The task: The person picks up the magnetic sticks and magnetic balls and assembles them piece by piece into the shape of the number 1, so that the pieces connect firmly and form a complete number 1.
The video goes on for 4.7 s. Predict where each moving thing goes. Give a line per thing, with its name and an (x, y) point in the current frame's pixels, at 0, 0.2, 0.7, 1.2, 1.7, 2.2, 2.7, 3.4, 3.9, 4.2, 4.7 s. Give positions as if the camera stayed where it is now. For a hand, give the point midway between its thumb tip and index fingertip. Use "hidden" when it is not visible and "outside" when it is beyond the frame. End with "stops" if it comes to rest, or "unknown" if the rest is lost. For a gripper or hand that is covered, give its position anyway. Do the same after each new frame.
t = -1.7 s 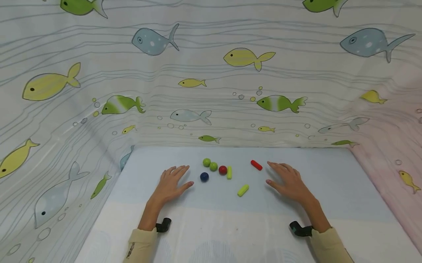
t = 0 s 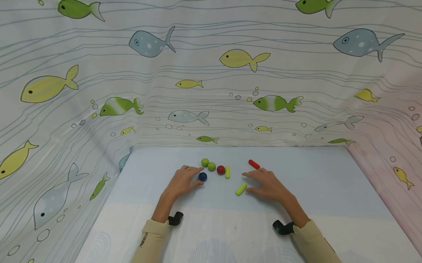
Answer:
dark blue magnetic ball: (202, 177) (202, 177) (203, 177) (203, 177) (204, 177) (210, 176) (215, 173) (223, 173) (226, 171) (228, 170) (230, 169)
yellow-green magnetic stick: (241, 189) (241, 189) (241, 190) (241, 190) (240, 189) (239, 187) (236, 182) (233, 179) stops
left hand: (199, 177) (200, 178) (200, 179) (200, 179) (201, 179) (206, 177) (212, 175) (220, 175) (223, 173) (225, 172) (227, 171)
right hand: (241, 184) (240, 186) (239, 190) (239, 191) (240, 191) (238, 189) (235, 185) (233, 183) (230, 183) (232, 182) (231, 178)

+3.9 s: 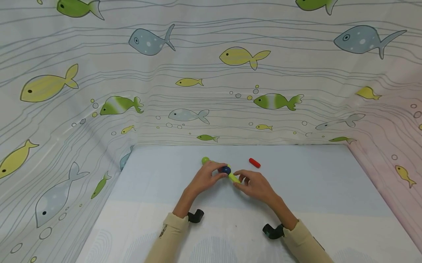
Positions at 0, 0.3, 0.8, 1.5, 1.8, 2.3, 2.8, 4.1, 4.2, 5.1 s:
dark blue magnetic ball: (226, 170) (228, 169) (230, 168) (232, 167) (235, 164) (238, 157) stops
yellow-green magnetic stick: (234, 178) (235, 177) (236, 176) (237, 180) (237, 176) (239, 168) stops
right hand: (231, 182) (232, 181) (231, 176) (230, 171) (232, 167) (235, 159) stops

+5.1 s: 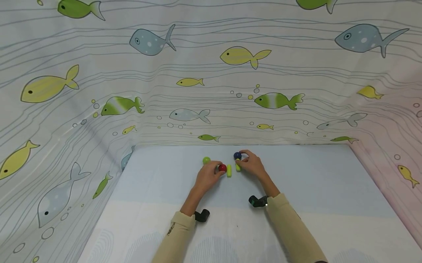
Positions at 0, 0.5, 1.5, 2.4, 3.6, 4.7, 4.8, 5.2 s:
red magnetic ball: (222, 169) (223, 168) (228, 169) (237, 173) stops
left hand: (220, 169) (219, 169) (225, 171) (234, 174) stops
right hand: (234, 158) (235, 158) (235, 158) (235, 158) (236, 158) (250, 159) (250, 160) (252, 161)

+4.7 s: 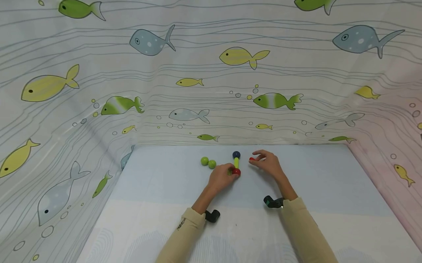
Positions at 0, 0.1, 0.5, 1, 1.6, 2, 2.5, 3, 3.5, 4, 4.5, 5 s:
red magnetic stick: (253, 160) (253, 160) (253, 160) (253, 160) (254, 161) (253, 162) (252, 168) (250, 172) (245, 178) (242, 179) (241, 180) (238, 183)
right hand: (248, 158) (249, 159) (251, 161) (252, 161) (252, 163) (251, 164) (251, 169) (249, 175) (243, 180) (239, 181) (238, 182) (236, 183)

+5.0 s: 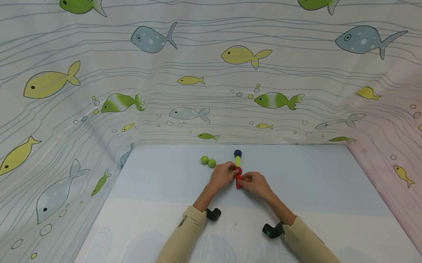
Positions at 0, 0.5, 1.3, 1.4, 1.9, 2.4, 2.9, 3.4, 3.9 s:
left hand: (233, 170) (233, 171) (232, 170) (232, 170) (232, 169) (224, 166) (218, 163) (214, 162) (211, 163)
right hand: (236, 182) (236, 181) (234, 169) (234, 170) (233, 170) (233, 168) stops

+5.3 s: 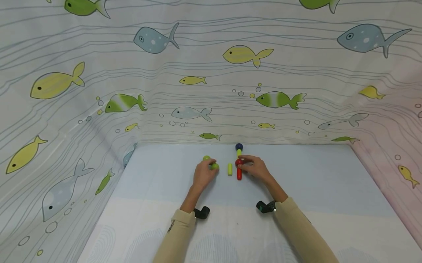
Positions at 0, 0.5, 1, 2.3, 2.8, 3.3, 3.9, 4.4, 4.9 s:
green magnetic ball: (215, 167) (217, 167) (224, 172) (236, 179) stops
left hand: (213, 166) (215, 167) (222, 172) (234, 180) stops

